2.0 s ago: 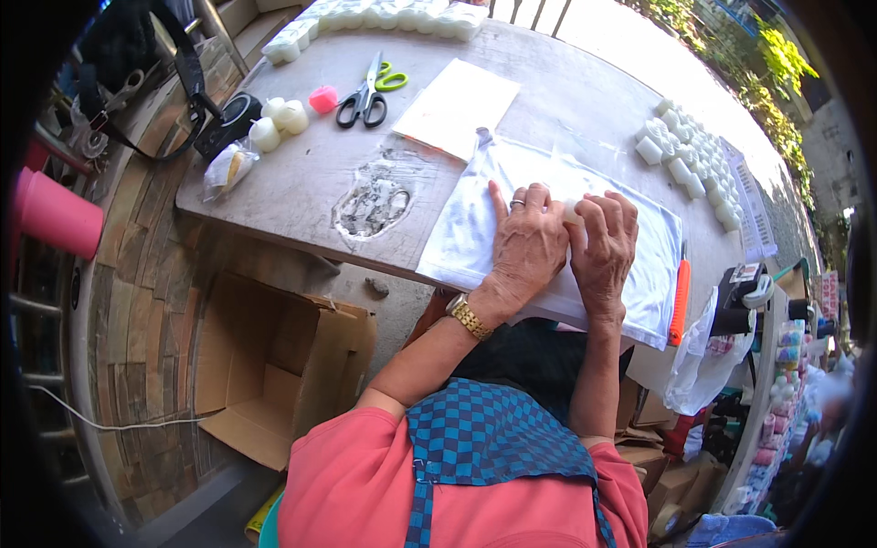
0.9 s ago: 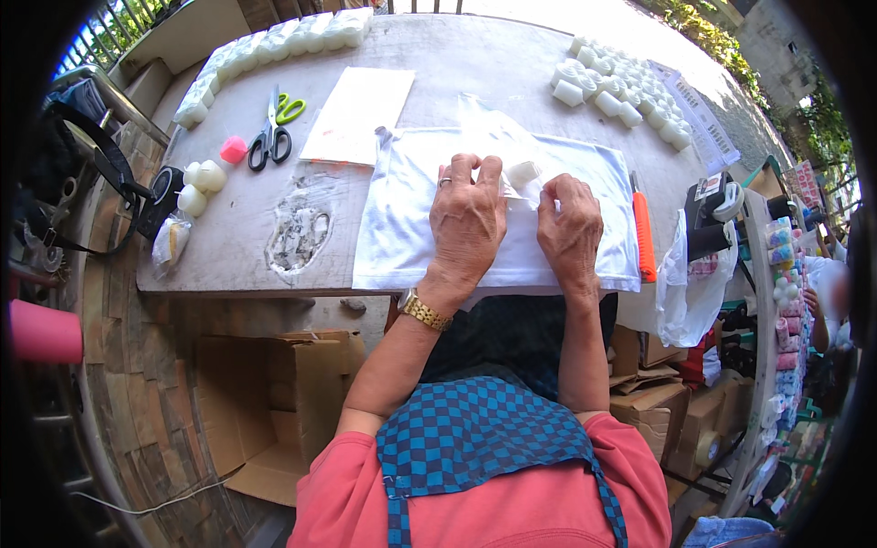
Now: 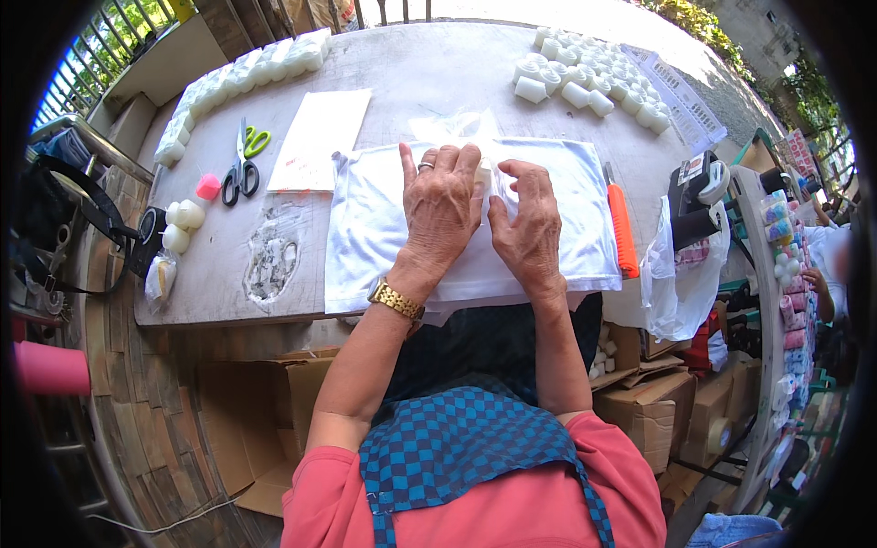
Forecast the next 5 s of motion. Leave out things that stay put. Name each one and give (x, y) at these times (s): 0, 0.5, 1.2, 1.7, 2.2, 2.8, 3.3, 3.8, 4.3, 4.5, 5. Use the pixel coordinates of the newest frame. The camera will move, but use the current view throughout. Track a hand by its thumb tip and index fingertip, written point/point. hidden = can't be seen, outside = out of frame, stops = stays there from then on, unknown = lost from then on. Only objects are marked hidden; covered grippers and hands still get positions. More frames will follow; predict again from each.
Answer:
clear plastic bag: (462, 140) (469, 140) (476, 153) (473, 150) (469, 154) (469, 149) (470, 137) (467, 147) stops
white votive candle: (530, 89) (530, 89) (532, 92) (541, 116) (482, 203) (463, 201) (452, 165) (472, 173) (476, 177) (483, 176) (473, 183)
left hand: (477, 183)/(475, 154) (477, 177)/(476, 156) (460, 207)/(450, 158) (452, 197)/(446, 163) (458, 198)/(453, 166) (443, 196)/(444, 179) (448, 199)/(450, 176) (469, 200)/(463, 175) (474, 197)/(468, 189) stops
right hand: (501, 193)/(505, 167) (499, 195)/(501, 177) (545, 88)/(546, 71) (525, 123)/(536, 101) (483, 224)/(483, 188) (462, 228)/(472, 203) (454, 202)/(465, 193) (491, 201)/(504, 181) (505, 198)/(514, 188) (504, 196)/(519, 186) (503, 201)/(521, 178)

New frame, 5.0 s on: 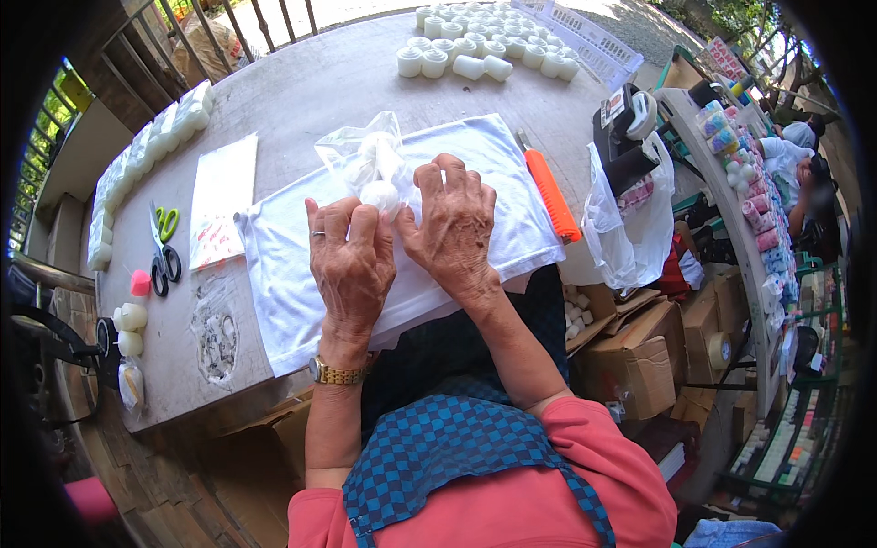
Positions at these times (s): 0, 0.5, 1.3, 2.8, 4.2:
white votive candle: (469, 67) (469, 67) (419, 237) (409, 182) hidden
left hand: (386, 216)/(376, 214) (397, 230)/(385, 217) (391, 218)/(386, 212) (391, 225)/(392, 216) (395, 226)/(382, 222)
right hand: (415, 205)/(426, 176) (483, 96)/(482, 80) (431, 252)/(432, 220) (414, 184)/(419, 167) (490, 89)/(495, 65)

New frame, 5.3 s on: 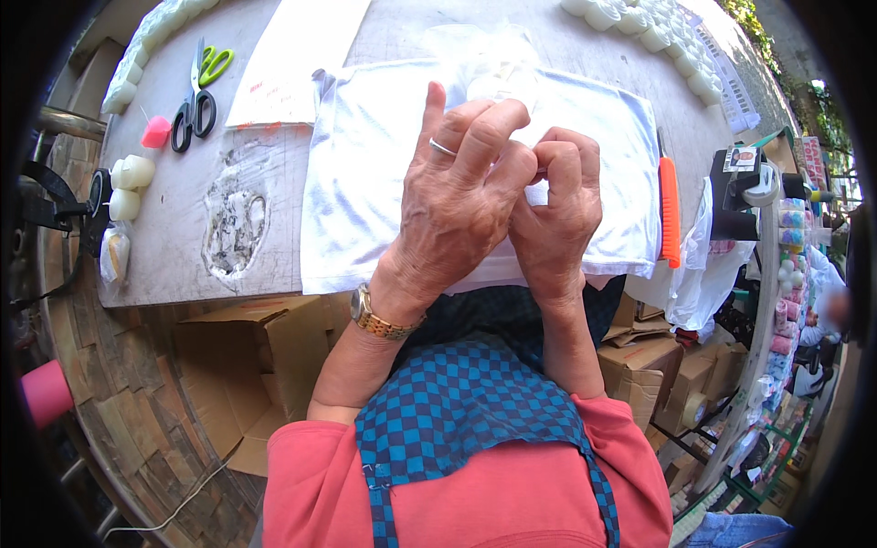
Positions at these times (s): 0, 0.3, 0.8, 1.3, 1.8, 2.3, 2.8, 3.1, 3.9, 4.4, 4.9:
clear plastic bag: (493, 82) (484, 94) (492, 100) (492, 102) (484, 94) (470, 83) (488, 73) (497, 71) (471, 101) (488, 94) (477, 123)
white votive candle: (537, 189) (492, 147) (504, 159) (497, 141) (482, 137) hidden hidden hidden hidden hidden hidden
white votive candle: hidden hidden hidden hidden hidden hidden hidden hidden (588, 147) (512, 165) (485, 183)
left hand: (525, 164)/(516, 166) (498, 158)/(474, 138) (497, 152)/(481, 147) (488, 162)/(486, 148) (467, 153)/(455, 148) (479, 159)/(459, 118) (501, 143)/(487, 83) (509, 144)/(483, 84) (494, 169)/(492, 156) (495, 155)/(497, 149) (477, 219)/(467, 205)
right hand: (507, 170)/(526, 160) (524, 169)/(541, 125) (558, 153)/(569, 122) (506, 168)/(528, 117) (502, 165)/(497, 119) (498, 155)/(522, 119) (523, 147)/(535, 151) (531, 164)/(541, 156) (579, 157)/(600, 115) (515, 191)/(527, 171) (489, 207)/(510, 157)

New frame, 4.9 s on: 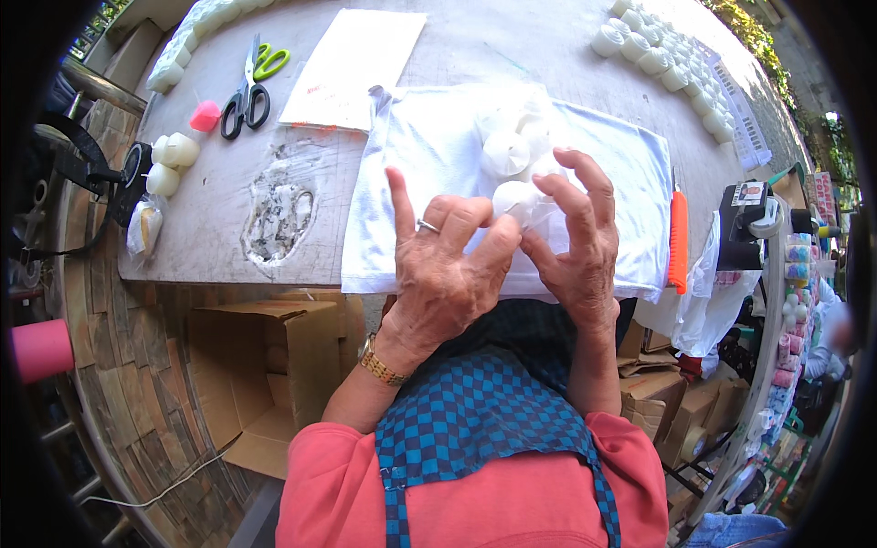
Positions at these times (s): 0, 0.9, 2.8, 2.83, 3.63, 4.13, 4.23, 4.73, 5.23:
clear plastic bag: (518, 148) (511, 145) (539, 212) (542, 212) (542, 212) (522, 192) (516, 191) (514, 189) (624, 257)
white votive candle: (515, 204) (502, 168) (488, 172) (488, 172) hidden hidden hidden hidden hidden
left hand: (508, 234)/(501, 220) (487, 226)/(478, 212) (484, 87)/(487, 54) (458, 79)/(468, 53) (525, 170)/(482, 76) (488, 185)/(452, 138) (486, 178)/(453, 143) (488, 166)/(471, 168) (585, 198)/(529, 212)
right hand: (518, 226)/(541, 181) (519, 201)/(533, 168) (555, 125)/(555, 100) (576, 118)/(559, 93) (572, 157)/(572, 93) (520, 193)/(551, 184) (518, 192)/(544, 191) (515, 182)/(523, 190) (603, 127)/(614, 175)

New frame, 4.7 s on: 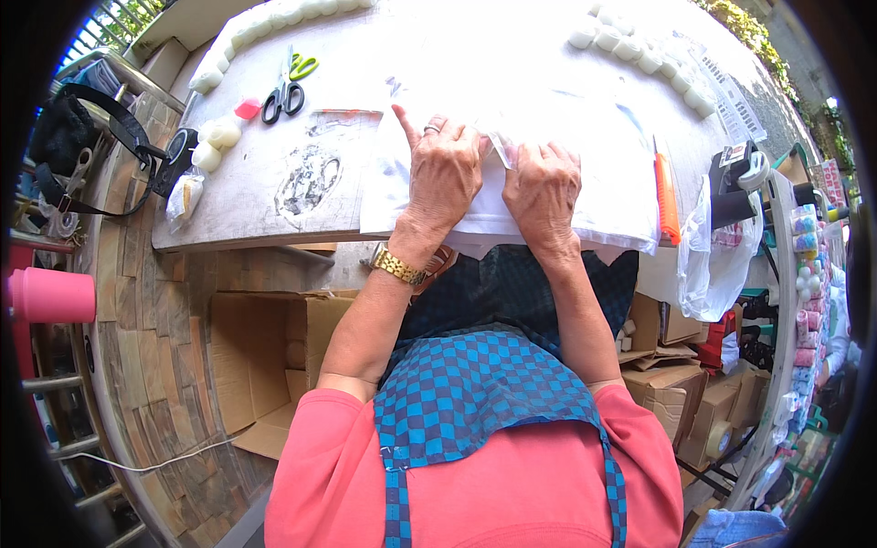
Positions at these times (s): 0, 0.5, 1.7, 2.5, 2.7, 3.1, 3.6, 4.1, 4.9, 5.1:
clear plastic bag: (499, 134) (563, 129) (544, 141) (548, 151) (572, 200) (567, 251) (543, 237) (570, 179) (516, 147) (516, 147)
white votive candle: hidden hidden hidden hidden hidden (590, 288) (558, 276) (585, 175) (544, 181) (544, 181)
left hand: (485, 138)/(472, 142) (553, 132)/(515, 156) (537, 189)/(505, 110) (543, 206)/(560, 140) (582, 256)/(609, 240) (563, 305)/(584, 312) (539, 284)/(561, 306) (559, 214)/(540, 132) (492, 225)/(516, 150) (521, 242)/(531, 171)
right hand: (509, 150)/(517, 157) (565, 85)/(586, 126) (582, 160)/(577, 117) (557, 213)/(550, 168) (573, 256)/(595, 244) (554, 317)/(575, 298) (544, 310)/(553, 299) (565, 273)/(568, 256) (572, 410)/(587, 400) (583, 313)/(587, 293)

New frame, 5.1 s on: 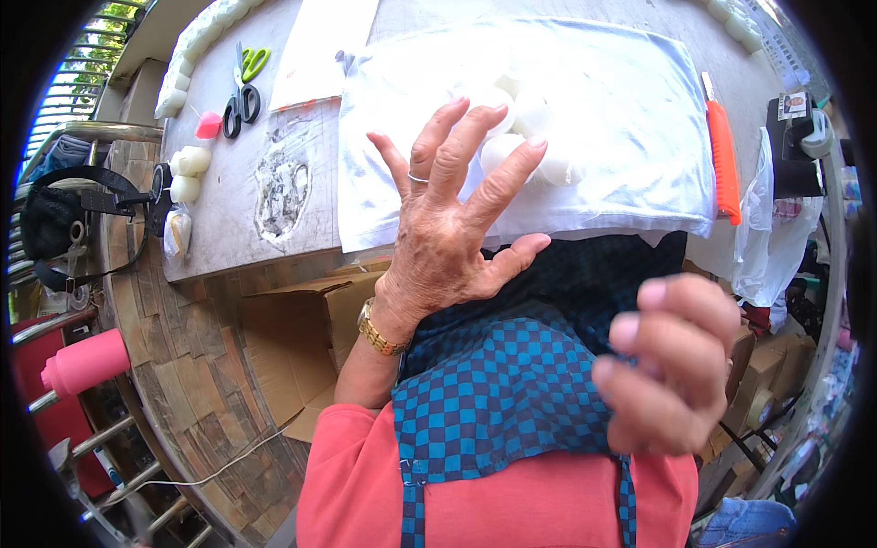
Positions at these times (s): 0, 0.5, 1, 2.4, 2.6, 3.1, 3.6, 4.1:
clear plastic bag: (523, 130) (540, 140) (539, 151) (509, 117) stops
white votive candle: (559, 163) (573, 159) (574, 191) (621, 270) (620, 278) (597, 269) (266, 189) (202, 194)
left hand: (537, 239)/(538, 149) (547, 178)/(552, 132) (537, 167)/(546, 130) (587, 286)/(582, 195) (595, 304)/(595, 252) (586, 290)/(571, 249) (305, 190)/(247, 183) (212, 191)/(190, 185)
right hand: (605, 357)/(609, 347) (572, 189)/(564, 153) (560, 211)/(593, 181) (608, 302)/(637, 254) (620, 315)/(652, 249) (626, 292)/(639, 229) (504, 253)/(501, 196) (581, 258)/(566, 246)

